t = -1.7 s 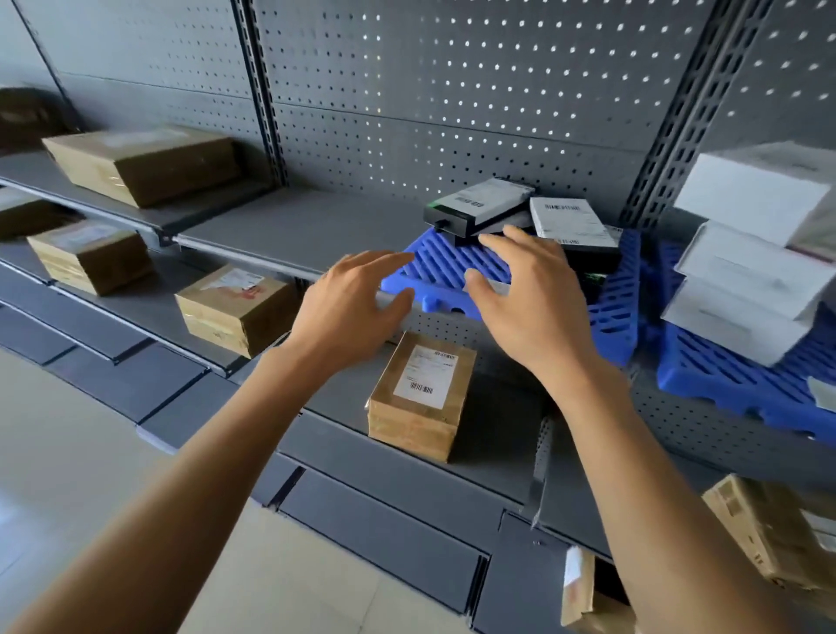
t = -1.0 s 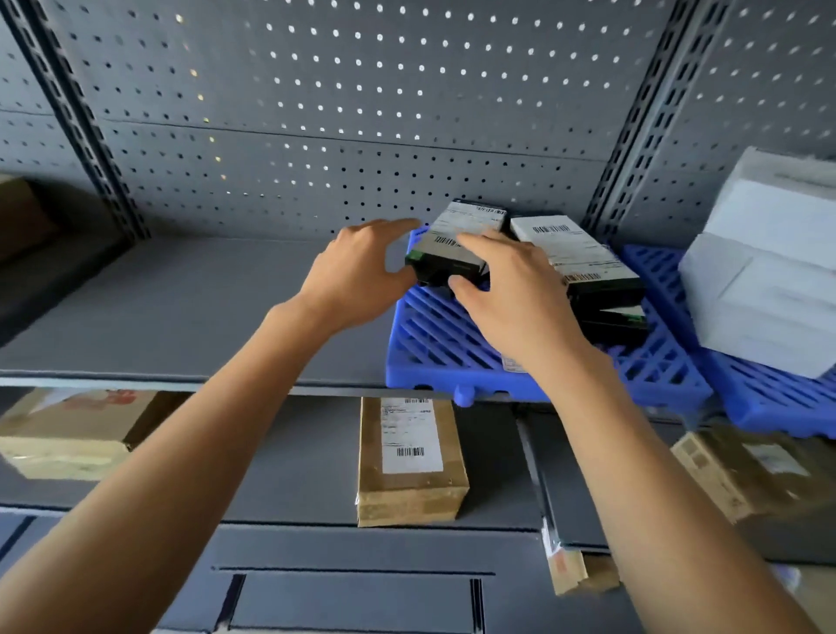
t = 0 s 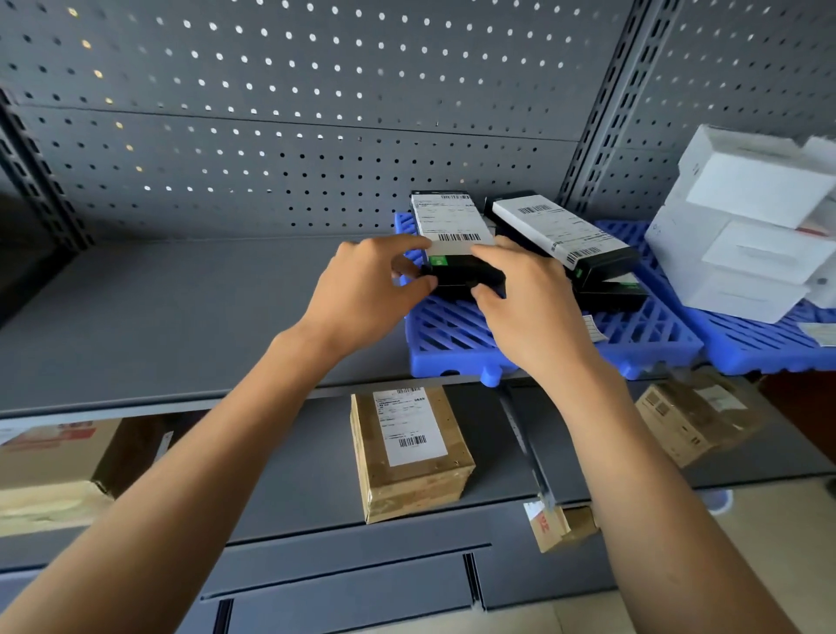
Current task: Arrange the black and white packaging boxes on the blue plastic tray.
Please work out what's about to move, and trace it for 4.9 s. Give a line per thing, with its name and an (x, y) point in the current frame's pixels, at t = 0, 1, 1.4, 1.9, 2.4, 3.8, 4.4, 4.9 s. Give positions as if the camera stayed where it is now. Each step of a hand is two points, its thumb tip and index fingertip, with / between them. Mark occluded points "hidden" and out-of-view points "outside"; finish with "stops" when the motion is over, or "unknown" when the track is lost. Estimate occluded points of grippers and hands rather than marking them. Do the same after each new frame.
flat black box with white label: (452, 233) (499, 237) (495, 241) (490, 244) (499, 244) (616, 254) stops
flat black box with white label: (562, 234) (562, 234) (562, 234) (562, 234) (562, 234) (580, 236) (581, 238) (562, 235)
left hand: (433, 275)/(429, 237) (440, 275)/(445, 237) (435, 281)/(444, 249) (425, 287)/(435, 250) (443, 284)/(429, 240) (580, 286)/(591, 258) (576, 291)/(591, 267) (552, 287)/(576, 265)
right hand: (483, 278)/(475, 237) (512, 289)/(499, 246) (506, 293)/(495, 250) (498, 296)/(485, 254) (502, 287)/(484, 250) (640, 289)/(642, 260) (640, 287)/(641, 252) (624, 282)/(619, 251)

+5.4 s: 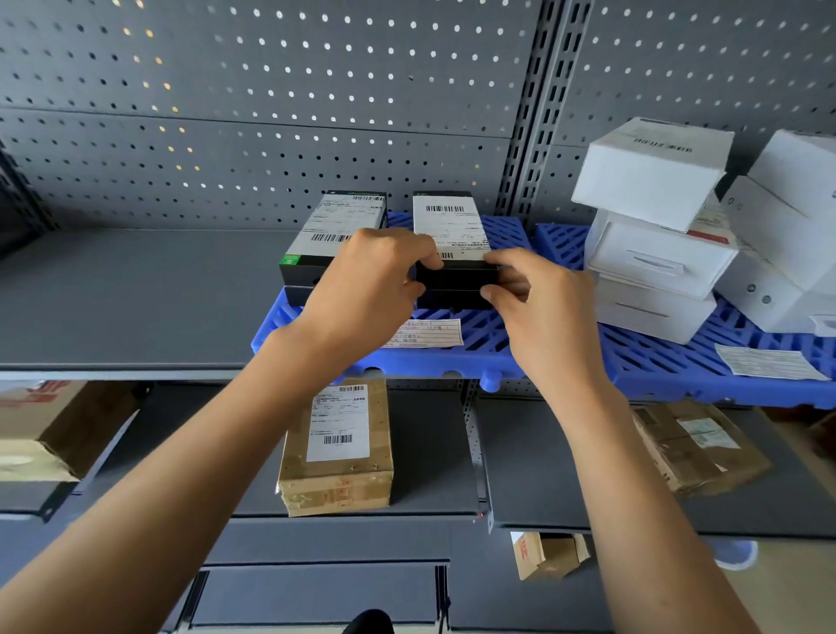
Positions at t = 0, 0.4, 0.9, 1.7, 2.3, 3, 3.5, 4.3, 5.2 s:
flat black box with white label: (451, 234) (457, 236) (454, 237) (462, 250) (484, 249) (439, 270) (436, 258) (456, 257) (458, 236)
left hand: (406, 286)/(430, 265) (410, 283)/(432, 262) (424, 289)/(437, 263) (455, 291)/(451, 260) (432, 260)/(449, 229) (375, 272)/(383, 246) (383, 272)/(393, 248) (390, 281)/(405, 249) (434, 288)/(450, 258)
right hand: (492, 288)/(486, 254) (493, 290)/(488, 258) (497, 289)/(490, 255) (505, 300)/(496, 259) (549, 301)/(551, 248) (536, 310)/(519, 263) (493, 289)/(491, 252) (495, 285)/(482, 244) (498, 284)/(490, 250)

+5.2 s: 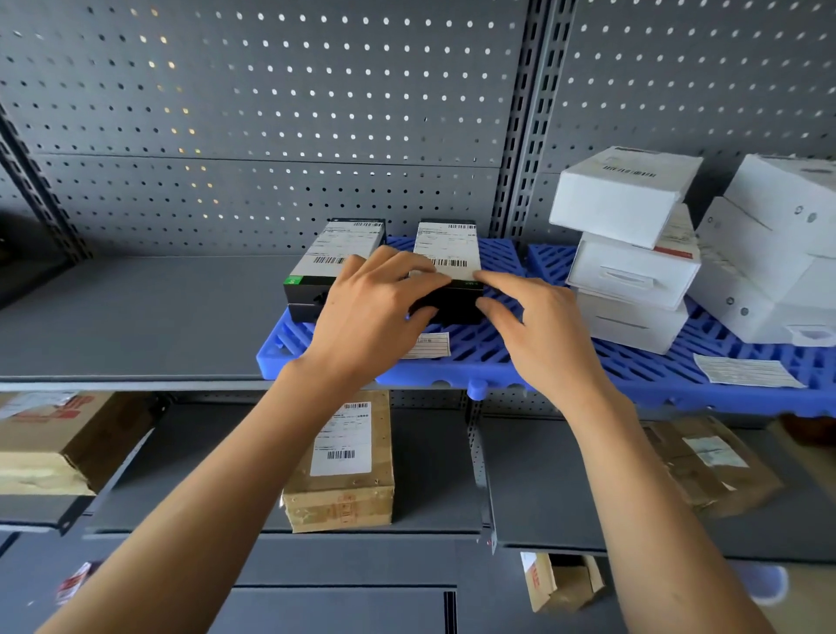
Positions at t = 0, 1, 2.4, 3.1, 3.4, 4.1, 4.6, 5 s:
stack of three white boxes: (628, 248) (628, 248) (628, 248) (651, 246) (655, 247) (647, 247) (655, 252) (662, 251)
left hand: (425, 304)/(439, 276) (407, 305)/(424, 274) (541, 355)/(559, 305) (628, 238)/(569, 155) (645, 250)/(629, 175) (616, 245)/(582, 178) (620, 259)/(615, 198) (608, 287)/(618, 219)
right hand: (483, 300)/(475, 268) (475, 310)/(475, 267) (670, 371)/(673, 333) (689, 254)/(738, 178) (686, 261)/(726, 180) (702, 258)/(716, 212) (723, 268)/(721, 215) (730, 275)/(731, 226)

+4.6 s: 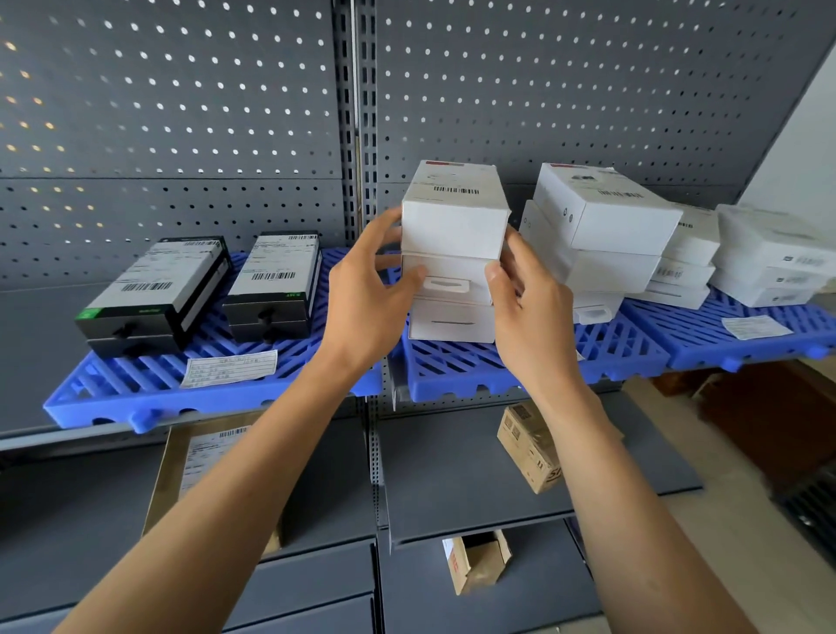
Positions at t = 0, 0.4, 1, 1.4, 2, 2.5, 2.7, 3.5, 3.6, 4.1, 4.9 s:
stack of three white boxes: (452, 255) (459, 254) (459, 255) (465, 255) (474, 254) (467, 251) (467, 250) (465, 248) (463, 248) (439, 239) (436, 237)
left hand: (420, 264)/(408, 209) (417, 290)/(414, 228) (421, 303)/(418, 236) (434, 303)/(422, 235) (416, 281)/(421, 233) (404, 192)/(402, 194) (400, 188)/(395, 197) (411, 162)/(430, 185) (405, 162)/(411, 188) (364, 193)/(366, 195) (347, 195)/(357, 200)
right hand: (502, 266)/(497, 220) (511, 271)/(508, 229) (490, 311)/(507, 244) (496, 305)/(511, 240) (472, 296)/(546, 224) (470, 290)/(543, 222) (468, 287)/(530, 214) (433, 305)/(480, 227) (440, 305)/(484, 226) (490, 292)/(510, 216) (455, 291)/(528, 215)

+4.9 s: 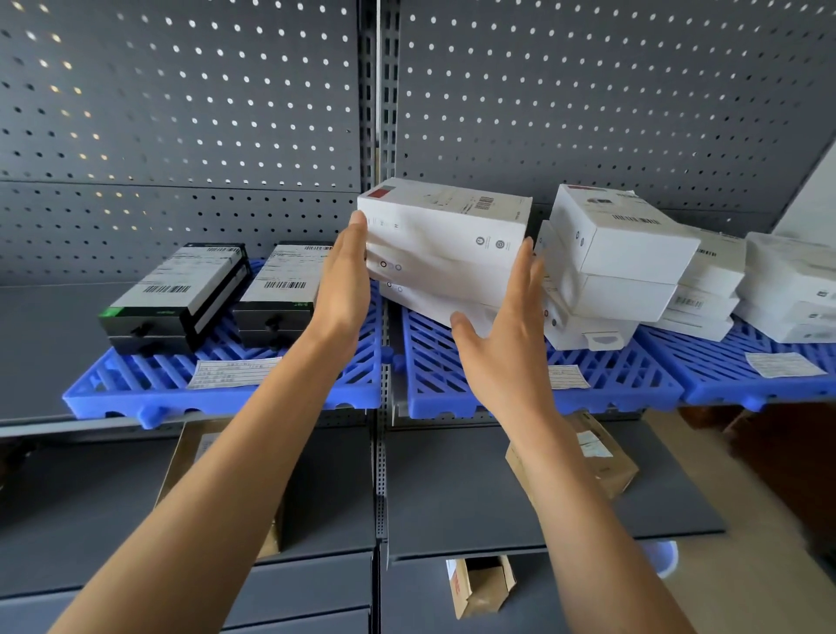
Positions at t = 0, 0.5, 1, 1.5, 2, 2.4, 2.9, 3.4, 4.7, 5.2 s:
left hand: (357, 211)/(370, 215) (361, 221)/(359, 218) (361, 218)/(374, 217) (362, 214)/(398, 219) (360, 207)/(384, 225) (366, 214)/(400, 228) (370, 211)/(397, 225) (370, 207)/(370, 216) (489, 288)/(431, 214) (450, 292)/(415, 218)
right hand: (459, 310)/(535, 238) (455, 306)/(537, 229) (452, 305)/(542, 231) (459, 304)/(546, 233) (444, 319)/(525, 246) (448, 318)/(528, 249) (445, 322)/(518, 243) (442, 323)/(517, 239) (509, 348)/(527, 246) (496, 307)/(532, 231)

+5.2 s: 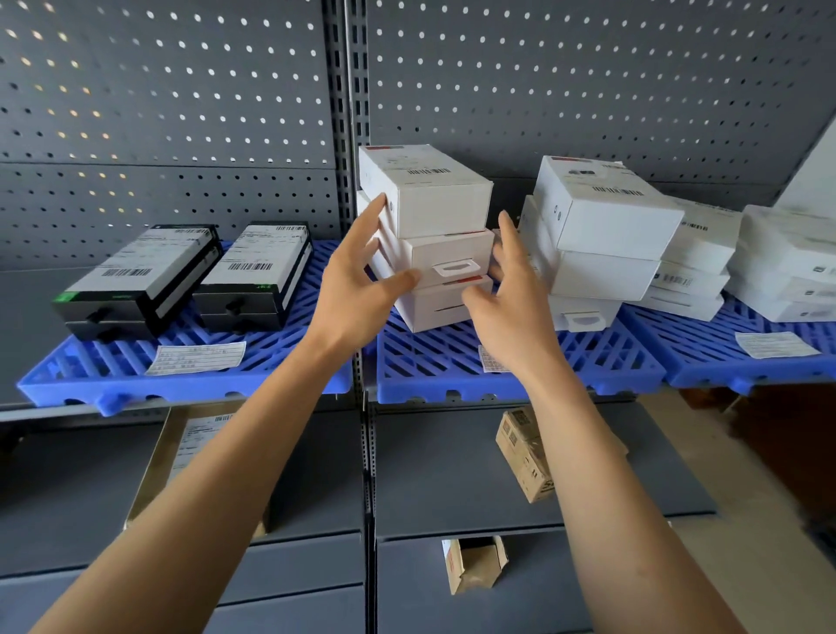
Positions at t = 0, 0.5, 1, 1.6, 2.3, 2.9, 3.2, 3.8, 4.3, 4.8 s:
stack of three white boxes: (428, 235) (436, 240) (441, 242) (448, 243) stops
stack of three white boxes: (598, 241) (598, 241) (598, 241) (598, 241) (598, 241) (598, 241) (587, 245) (562, 241) stops
left hand: (419, 272)/(382, 193) (425, 287)/(395, 222) (413, 302)/(398, 226) (408, 303)/(393, 226) (417, 289)/(401, 235) (451, 298)/(465, 266) (596, 310)/(594, 265) (573, 308)/(551, 237) (567, 317)/(555, 241) (577, 314)/(553, 235)
right hand: (468, 287)/(507, 206) (469, 291)/(493, 219) (472, 304)/(494, 222) (473, 325)/(499, 237) (475, 310)/(498, 236) (550, 322)/(566, 265) (655, 327)/(674, 266) (619, 318)/(640, 247) (609, 320)/(625, 248) (606, 314)/(666, 229)

